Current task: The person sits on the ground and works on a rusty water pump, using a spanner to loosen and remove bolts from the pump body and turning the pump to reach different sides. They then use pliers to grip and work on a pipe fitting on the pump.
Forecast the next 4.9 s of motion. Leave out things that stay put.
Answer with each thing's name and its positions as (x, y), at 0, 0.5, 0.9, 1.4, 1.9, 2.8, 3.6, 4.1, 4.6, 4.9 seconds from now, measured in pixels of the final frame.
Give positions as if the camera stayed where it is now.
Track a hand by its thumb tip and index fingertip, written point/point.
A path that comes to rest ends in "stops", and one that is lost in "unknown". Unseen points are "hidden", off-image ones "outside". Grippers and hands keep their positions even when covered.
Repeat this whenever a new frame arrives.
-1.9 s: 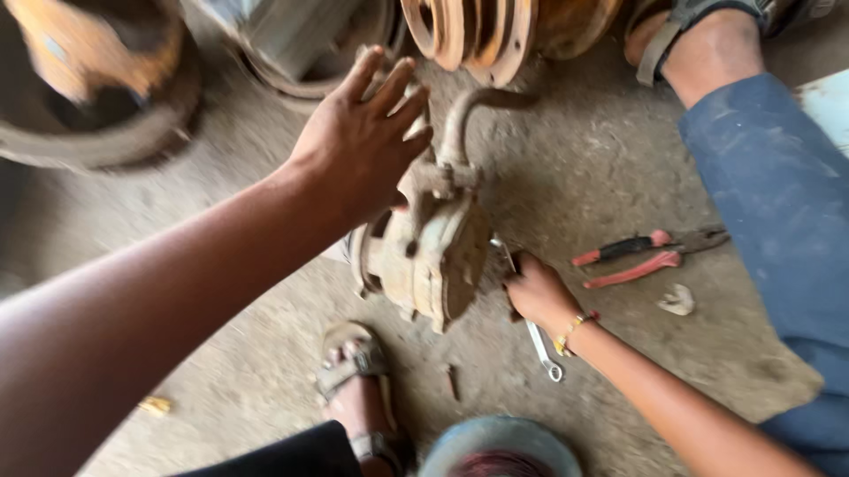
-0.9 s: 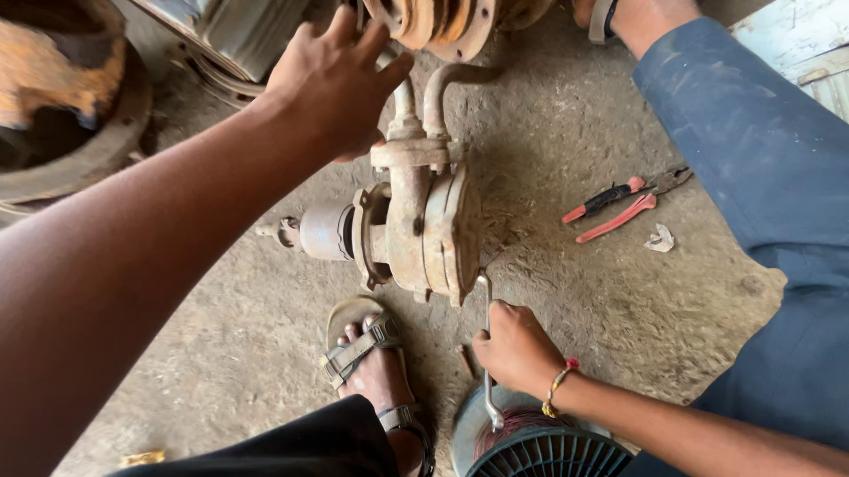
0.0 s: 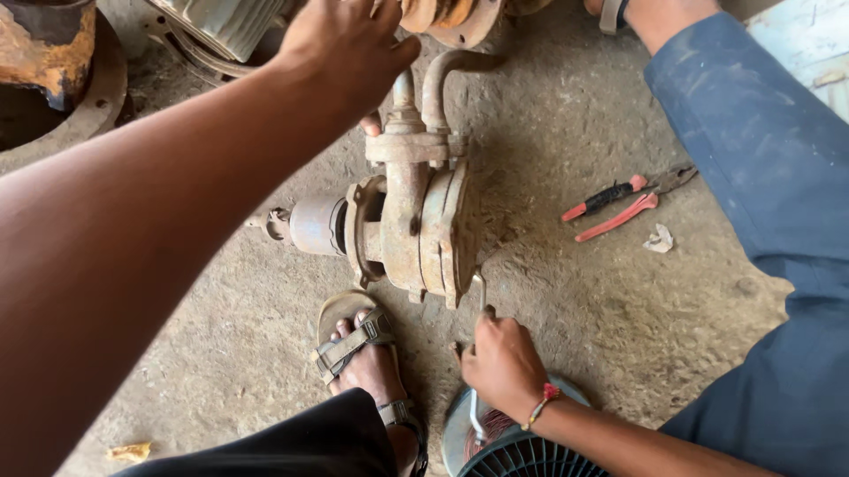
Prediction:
rusty water pump: (409, 223) (450, 245) (432, 244) (418, 228) (422, 238) (391, 267) (422, 258) (389, 215) stops
silver ring spanner: (478, 364) (485, 344) (491, 336) (510, 313) (467, 75) (531, 209) (556, 229) (525, 81) (438, 160) (349, 31)
left hand: (362, 132)/(410, 35) (468, 280)/(502, 193) (437, 262)/(472, 183) (397, 252)/(444, 136) (396, 268)/(444, 165) (346, 235)/(411, 295) (371, 138)/(427, 151) (128, 188)/(113, 179) (409, 13)/outside outside
right hand: (477, 353)/(481, 351) (477, 334)/(485, 312) (479, 329)/(485, 311) (494, 288)/(498, 289) (488, 89)/(472, 74) (514, 211)/(512, 237) (521, 188)/(486, 196) (493, 30)/(474, 45) (427, 135)/(406, 108) (421, 137)/(412, 86)

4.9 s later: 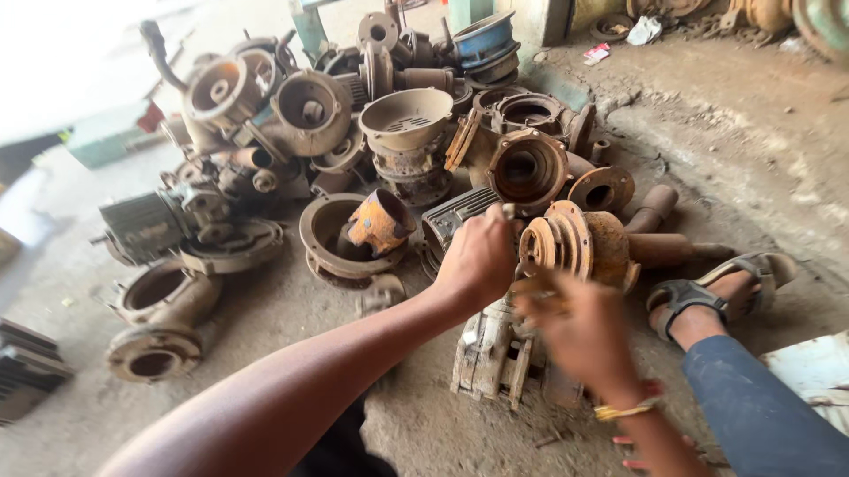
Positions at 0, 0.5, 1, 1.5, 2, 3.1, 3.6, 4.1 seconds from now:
rusty water pump: (494, 351) (494, 351) (494, 351) (494, 351) (522, 359) (534, 364) (529, 370) (523, 369)
silver ring spanner: (509, 258) (614, 275) (564, 268) (398, 368) (426, 471) (454, 440) (450, 446) outside
left hand: (506, 231)/(500, 240) (671, 208)/(647, 195) (604, 197)/(594, 213) (447, 293)/(447, 290) (446, 408)/(451, 398) (460, 416)/(464, 396) (455, 420)/(464, 411) (459, 410)/(463, 411)
right hand: (522, 296)/(526, 284) (747, 380)/(733, 351) (721, 427)/(710, 406) (619, 336)/(609, 315) (574, 430)/(582, 396) (576, 405)/(596, 390) (568, 404)/(593, 395) (559, 399)/(583, 392)

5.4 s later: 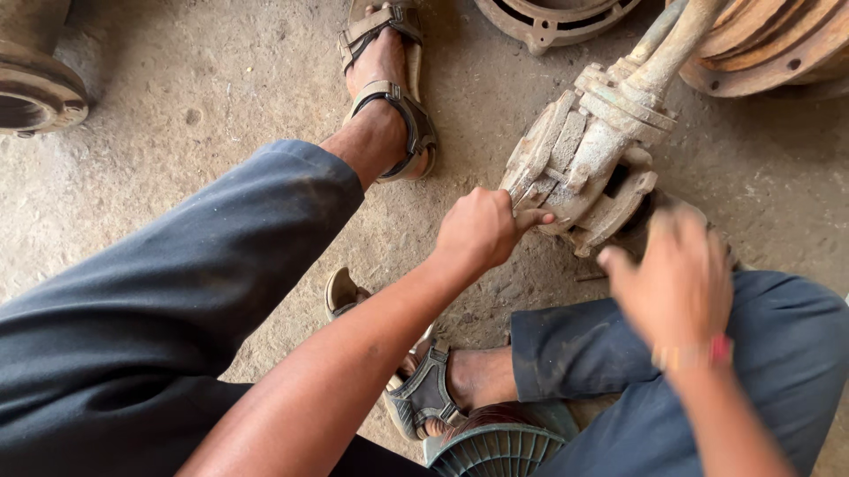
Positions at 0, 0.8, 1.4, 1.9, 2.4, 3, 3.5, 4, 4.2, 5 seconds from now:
silver ring spanner: (458, 272) (466, 271) (441, 262) (445, 261) (452, 233) (439, 269) (431, 268) (445, 226) (425, 266) (444, 243)
left hand: (559, 219)/(493, 236) (536, 219)/(484, 233) (450, 196)/(453, 203) (461, 223)/(478, 208) (467, 194)/(468, 204) (461, 212)/(473, 198) (459, 208)/(471, 195) (455, 178)/(455, 183) (453, 203)/(456, 194) (461, 195)/(465, 200)
right hand: (608, 258)/(656, 229) (431, 310)/(424, 333) (408, 319)/(431, 335) (413, 282)/(418, 294) (435, 254)/(432, 283) (424, 283)/(436, 299) (412, 275)/(420, 296) (439, 243)/(443, 273) (406, 296)/(424, 302) (430, 258)/(422, 294)

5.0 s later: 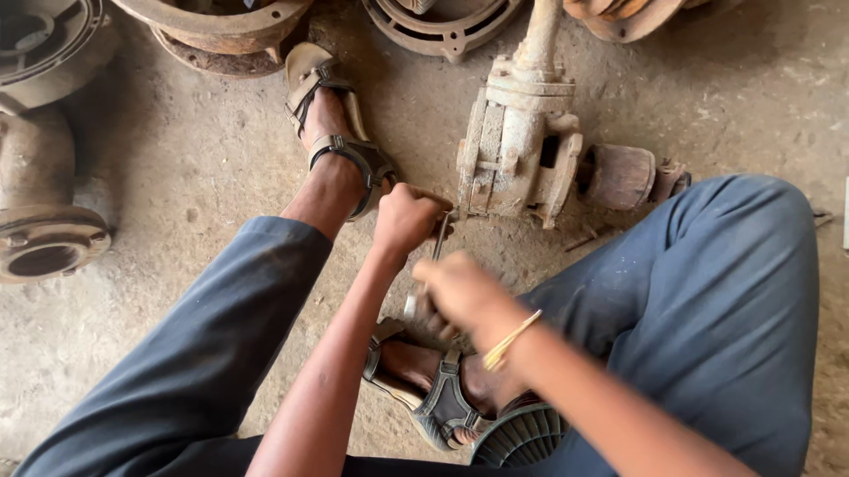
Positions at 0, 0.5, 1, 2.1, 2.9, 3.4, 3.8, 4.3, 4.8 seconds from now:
silver ring spanner: (434, 254) (419, 275) (442, 270) (435, 268) (456, 179) (468, 137) (469, 154) (462, 161) (450, 155)
left hand: (438, 206)/(445, 209) (424, 213)/(425, 224) (435, 225)/(446, 201) (452, 205)/(457, 217) (445, 199)/(456, 211) (434, 187)/(457, 153) (461, 204)/(456, 179) (460, 198)/(469, 170) (454, 198)/(454, 175)
right hand: (420, 273)/(423, 307) (403, 305)/(436, 310) (435, 295)/(443, 310) (416, 299)/(432, 322) (429, 113)/(458, 118) (446, 38)/(458, 46) (452, 97)/(458, 95) (445, 131)/(461, 127) (435, 139)/(454, 142)

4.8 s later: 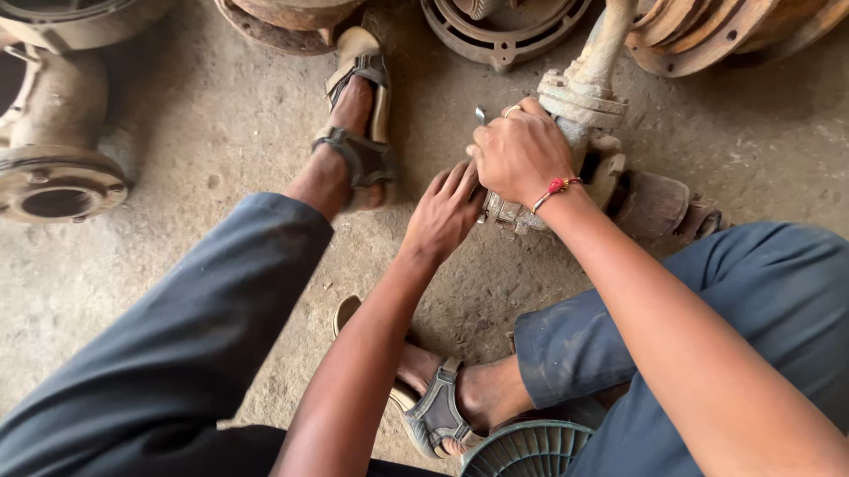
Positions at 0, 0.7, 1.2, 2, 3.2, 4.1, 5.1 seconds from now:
rusty water pump: (570, 152) (590, 185) (580, 200) (641, 219) (634, 213) (622, 199) (606, 182)
silver ring spanner: (480, 162) (495, 182) (479, 194) (485, 249) (489, 249) (517, 288) (487, 162)
left hand: (475, 205)/(479, 182) (504, 188)/(501, 164) (494, 197)/(488, 192) (502, 216)/(485, 228) (477, 235)/(473, 242) (489, 240)/(479, 228) (483, 152)/(477, 153)
right hand: (471, 142)/(488, 148) (541, 152)/(541, 162) (544, 158)/(552, 164) (540, 162)/(543, 163) (515, 155)/(520, 163) (501, 151)/(510, 161) (500, 153)/(507, 158)

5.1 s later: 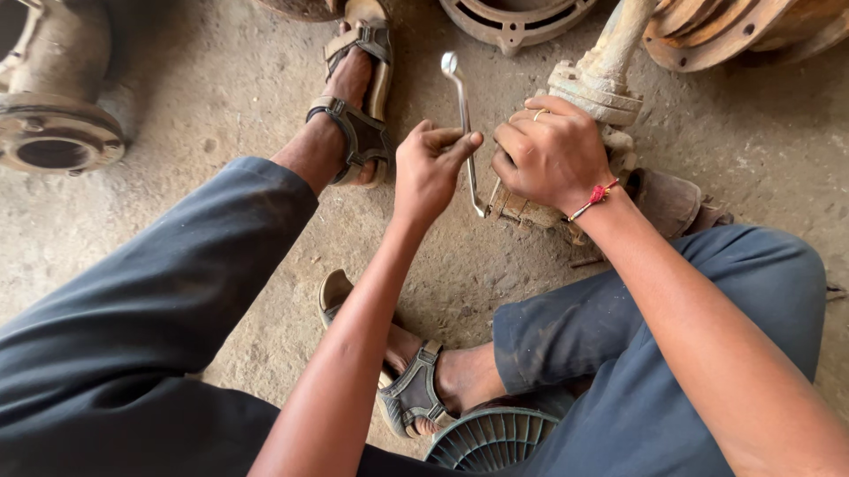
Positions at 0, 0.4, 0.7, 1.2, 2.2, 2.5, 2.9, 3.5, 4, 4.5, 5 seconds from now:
silver ring spanner: (467, 135) (474, 124) (467, 138) (432, 160) (460, 200) stops
left hand: (481, 136)/(476, 137) (503, 120)/(491, 137) (506, 132)/(479, 136) (460, 156)/(463, 151) (486, 208)/(479, 211) (485, 203)/(482, 219) (479, 200)/(483, 226) (477, 204)/(478, 222) (476, 200)/(480, 226) (479, 204)/(480, 222) (475, 196)/(468, 225)

